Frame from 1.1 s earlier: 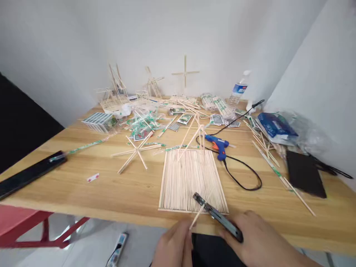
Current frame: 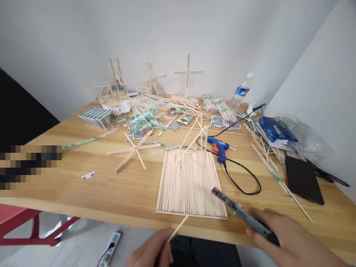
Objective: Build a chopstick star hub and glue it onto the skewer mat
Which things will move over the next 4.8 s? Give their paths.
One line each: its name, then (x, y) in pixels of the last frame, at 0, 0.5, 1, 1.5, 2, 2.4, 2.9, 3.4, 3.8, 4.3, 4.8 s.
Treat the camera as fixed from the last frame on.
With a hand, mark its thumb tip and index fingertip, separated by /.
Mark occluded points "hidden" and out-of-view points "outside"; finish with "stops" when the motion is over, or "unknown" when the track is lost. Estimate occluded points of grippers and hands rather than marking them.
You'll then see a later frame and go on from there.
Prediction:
black cutting pliers: (244, 214) (248, 158) (254, 164) stops
long wooden chopstick: (173, 211) (143, 192) (138, 195) stops
chopstick star hub: (136, 148) (136, 148) (136, 148) (136, 147) (129, 140) (127, 140) (166, 129) (172, 148) (175, 151) (181, 161) (184, 159)
short chopstick piece: hidden hidden hidden hidden hidden (208, 137) (193, 143) (187, 154) (188, 158) (186, 163) (188, 162)
right hand: (247, 223)/(247, 223) (245, 161)/(256, 159) (220, 150)/(217, 148) (195, 150)/(196, 150) (191, 147)/(190, 143) (207, 139)/(208, 142) (204, 150)/(198, 147) (198, 160)/(192, 156) (200, 162)/(194, 160) (191, 166)/(186, 163) (194, 164)/(189, 162)

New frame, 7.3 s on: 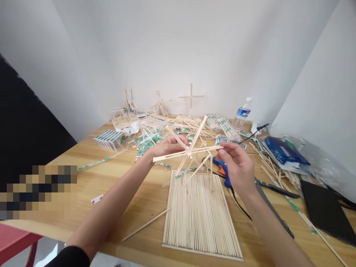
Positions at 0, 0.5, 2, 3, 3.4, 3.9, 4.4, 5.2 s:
chopstick star hub: (190, 152) (199, 156) (199, 155) (201, 157) (201, 155) (203, 154) (203, 154) (207, 153)
left hand: (187, 148)/(186, 147) (197, 150)/(197, 149) (196, 151)/(199, 148) (202, 150)/(197, 147) (201, 155)/(204, 150) (204, 164)/(205, 144) (206, 162)/(203, 147) (208, 167)/(205, 149)
right hand: (219, 149)/(220, 146) (231, 155)/(233, 151) (213, 164)/(212, 160) (210, 165)/(207, 165) (210, 165)/(207, 163) (211, 164)/(208, 162) (212, 164)/(209, 160) (216, 161)/(211, 157)

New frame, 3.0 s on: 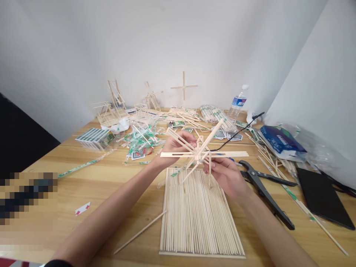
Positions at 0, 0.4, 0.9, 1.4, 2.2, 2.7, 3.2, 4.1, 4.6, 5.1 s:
chopstick star hub: (198, 154) (198, 152) (200, 150) (200, 150) (204, 149) stops
left hand: (198, 145)/(193, 143) (198, 152)/(200, 146) (201, 162)/(202, 139) (204, 160)/(199, 142) (207, 165)/(202, 144) (212, 160)/(201, 142) (212, 158)/(201, 141) (214, 160)/(203, 143) (213, 158)/(203, 142) (215, 157)/(201, 140)
right hand: (208, 162)/(205, 161) (208, 162)/(204, 160) (209, 161)/(206, 159) (210, 160)/(207, 156) (214, 158)/(209, 153) (215, 156)/(209, 151) (214, 156)/(209, 151) (212, 158)/(209, 153) (215, 155)/(209, 153) (270, 181)/(270, 179)

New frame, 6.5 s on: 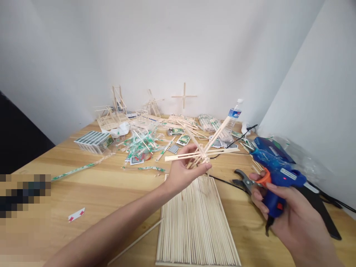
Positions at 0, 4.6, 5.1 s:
blue hot glue gun: (278, 178) hidden (277, 201)

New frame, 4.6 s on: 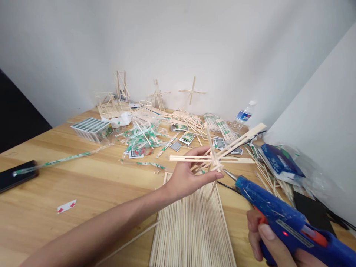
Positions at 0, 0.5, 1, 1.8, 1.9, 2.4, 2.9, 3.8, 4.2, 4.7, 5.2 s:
blue hot glue gun: hidden (295, 222) (295, 223) (280, 198) (272, 189) (243, 180) (238, 182) (238, 184) (238, 184) (245, 184) (241, 184)

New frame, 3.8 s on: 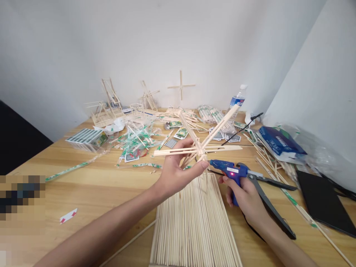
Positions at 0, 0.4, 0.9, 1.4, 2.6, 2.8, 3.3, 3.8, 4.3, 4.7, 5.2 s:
blue hot glue gun: (231, 172) (231, 172) (238, 170) (235, 170) (227, 173) (227, 173) (225, 174) (226, 176) (230, 182) stops
left hand: (208, 162)/(199, 146) (209, 163)/(199, 145) (209, 164)/(199, 142) (208, 170)/(199, 142) (206, 165)/(197, 142) (207, 164)/(197, 143) (207, 162)/(197, 144) (206, 161)/(198, 143) (205, 159)/(195, 142) (204, 159)/(196, 142) (206, 161)/(197, 144)
right hand: (221, 174)/(224, 176) (221, 175)/(223, 177) (226, 172)/(226, 177) (224, 173)/(223, 180) (218, 176)/(219, 180) (217, 178)/(219, 183) (216, 179)/(220, 183) (223, 177)/(230, 192) (247, 149)/(239, 150) (227, 144)/(222, 145) (231, 145)/(226, 147)

